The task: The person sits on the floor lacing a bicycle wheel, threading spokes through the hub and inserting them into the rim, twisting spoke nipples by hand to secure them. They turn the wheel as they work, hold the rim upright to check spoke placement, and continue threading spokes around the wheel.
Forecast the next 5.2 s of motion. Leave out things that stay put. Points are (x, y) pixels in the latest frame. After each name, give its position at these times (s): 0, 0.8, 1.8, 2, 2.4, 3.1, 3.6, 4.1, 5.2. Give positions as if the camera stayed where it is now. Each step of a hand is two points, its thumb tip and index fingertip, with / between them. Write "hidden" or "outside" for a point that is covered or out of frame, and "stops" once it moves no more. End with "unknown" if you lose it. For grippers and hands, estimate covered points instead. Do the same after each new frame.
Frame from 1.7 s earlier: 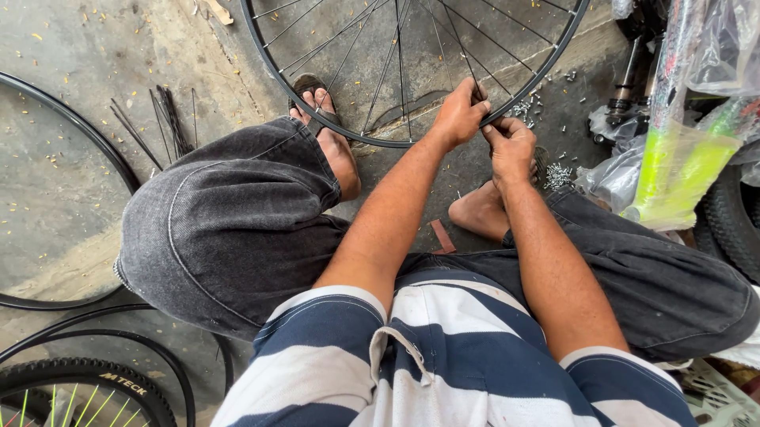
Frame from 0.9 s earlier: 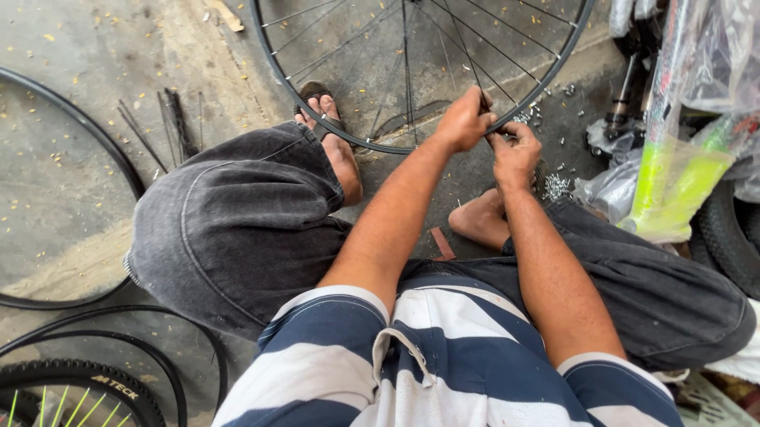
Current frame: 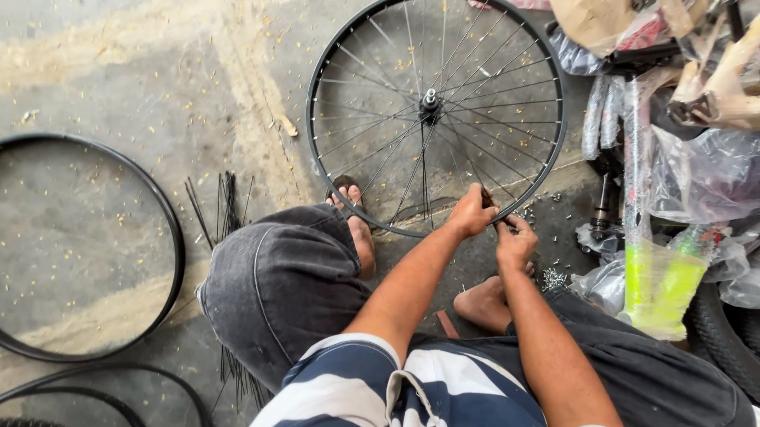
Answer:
black spoked bicycle wheel: (436, 114) (435, 115) (431, 129) (428, 132) (431, 131) (435, 134) (446, 149) (444, 153) (433, 133)
left hand: (500, 208)/(489, 194) (498, 211)/(485, 195) (494, 216)/(481, 200) (493, 216)/(478, 199) (493, 215)/(481, 198) (496, 221)/(478, 204) (441, 183)/(423, 176) (433, 179)/(423, 179) (418, 185)/(416, 182)
right hand: (498, 218)/(505, 213) (493, 220)/(500, 216) (487, 246)/(483, 241) (484, 249)/(478, 241) (482, 241)/(478, 235) (517, 224)/(519, 221) (536, 228)/(537, 226) (539, 226)/(540, 225) (515, 207)/(517, 206)

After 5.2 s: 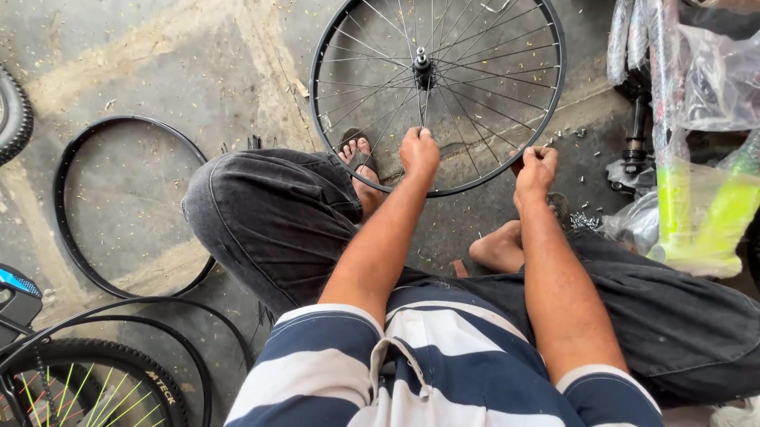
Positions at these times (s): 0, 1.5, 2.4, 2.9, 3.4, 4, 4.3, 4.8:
black spoked bicycle wheel: (436, 74) (431, 114) (427, 119) (428, 116) (428, 119) (428, 118) (419, 109) (415, 95)
left hand: (426, 128)/(425, 128) (500, 175)/(485, 169) (497, 175)/(487, 170) (498, 174)/(487, 170) (502, 174)/(490, 170) (503, 176)/(494, 166) (499, 181)/(484, 170) (493, 177)/(479, 162)
right hand: (531, 142)/(534, 141) (502, 189)/(504, 186) (500, 196)/(504, 192) (504, 194)/(507, 189) (507, 191)/(509, 188) (507, 189)/(513, 185) (498, 192)/(506, 185) (489, 192)/(500, 187)

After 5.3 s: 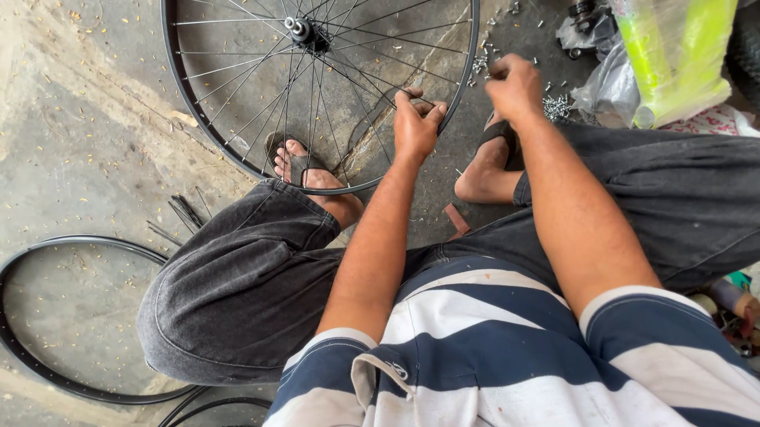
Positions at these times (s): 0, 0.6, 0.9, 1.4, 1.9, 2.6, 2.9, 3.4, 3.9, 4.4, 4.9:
black spoked bicycle wheel: (319, 50) (338, 34) (334, 23) (331, 20) (328, 23) (325, 27) (322, 33) (329, 40) (331, 55) (344, 60) (343, 64)
left hand: (445, 104)/(420, 93) (450, 101)/(420, 83) (452, 95)/(420, 78) (450, 93)/(415, 80) (451, 89)/(412, 71) (450, 91)/(412, 73) (417, 92)/(401, 84) (400, 119)/(389, 116) (443, 89)/(433, 84) (452, 87)/(438, 82) (454, 93)/(440, 83)
right hand: (488, 81)/(491, 69) (472, 83)/(476, 58) (469, 78)/(471, 72) (481, 58)/(484, 52) (494, 46)/(492, 39) (494, 69)/(487, 62) (457, 85)/(453, 80) (458, 78)/(463, 74) (470, 109)/(467, 102) (465, 105)/(474, 97) (462, 106)/(470, 98)

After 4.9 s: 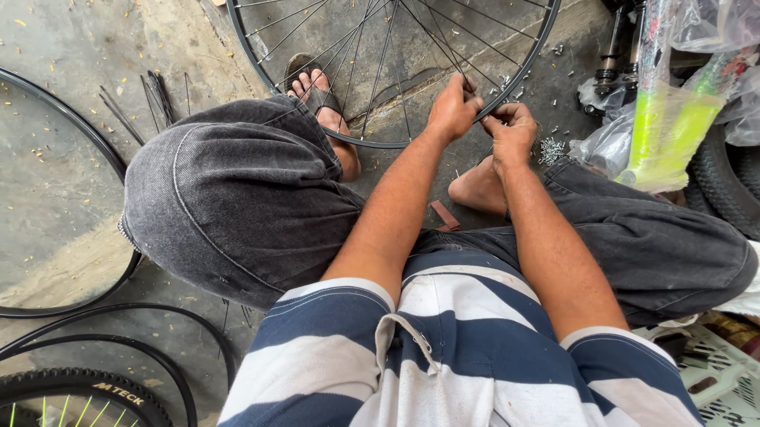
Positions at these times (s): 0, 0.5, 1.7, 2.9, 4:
black spoked bicycle wheel: (393, 26) outside outside outside outside
left hand: (481, 100)/(472, 87) (487, 97)/(471, 78) (483, 93)/(461, 73) (473, 103)/(455, 82) (424, 16)/(413, 23)
right hand: (483, 115)/(494, 111) (482, 109)/(487, 103) (480, 106)/(484, 96) (481, 110)/(477, 107) (489, 96)/(485, 94)

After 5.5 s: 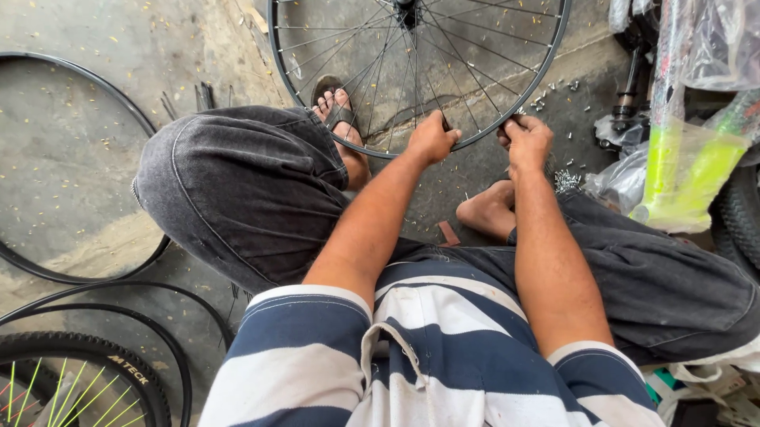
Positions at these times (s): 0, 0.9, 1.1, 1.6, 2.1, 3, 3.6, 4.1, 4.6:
black spoked bicycle wheel: (417, 32) (417, 64) (414, 63) (418, 53) (424, 6) (423, 11) (423, 15) stops
left hand: (459, 132)/(443, 125) (498, 122)/(487, 120) (496, 124)/(484, 121) (494, 122)/(483, 119) (504, 117)/(508, 108) (505, 121)/(506, 120) stops
right hand: (507, 114)/(506, 112) (501, 139)/(504, 134) (499, 141)/(502, 135) (500, 140)/(503, 133) (507, 124)/(513, 116) stops

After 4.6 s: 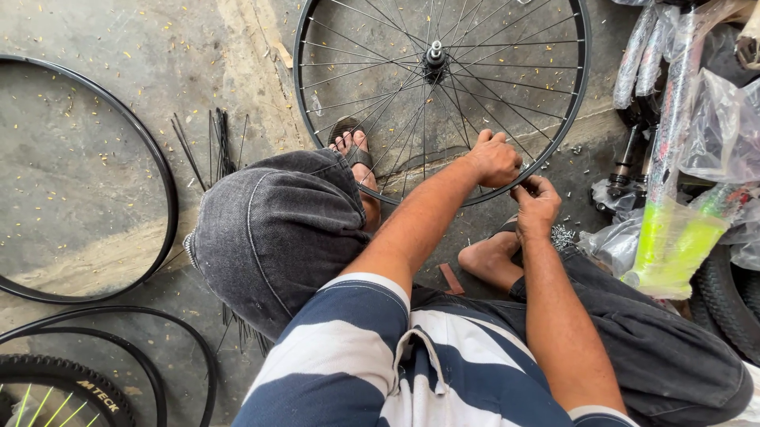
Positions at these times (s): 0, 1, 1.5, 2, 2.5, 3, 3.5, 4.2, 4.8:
black spoked bicycle wheel: (439, 69) (446, 81) (447, 83) (439, 80) (441, 65) (430, 88) (428, 107) (427, 110) (433, 103)
left hand: (513, 172)/(508, 174) (520, 172)/(513, 173) (519, 173)/(513, 172) (490, 154)/(464, 129) (463, 164)/(451, 156) (491, 169)/(480, 166) (502, 173)/(494, 171) (499, 174)/(493, 170) (504, 179)/(496, 165)
right hand: (514, 183)/(520, 176) (517, 186)/(527, 177) (516, 185)/(526, 175) (516, 180)/(519, 163) (504, 169)/(507, 170) (496, 195)/(495, 187) (503, 191)/(506, 184) stops

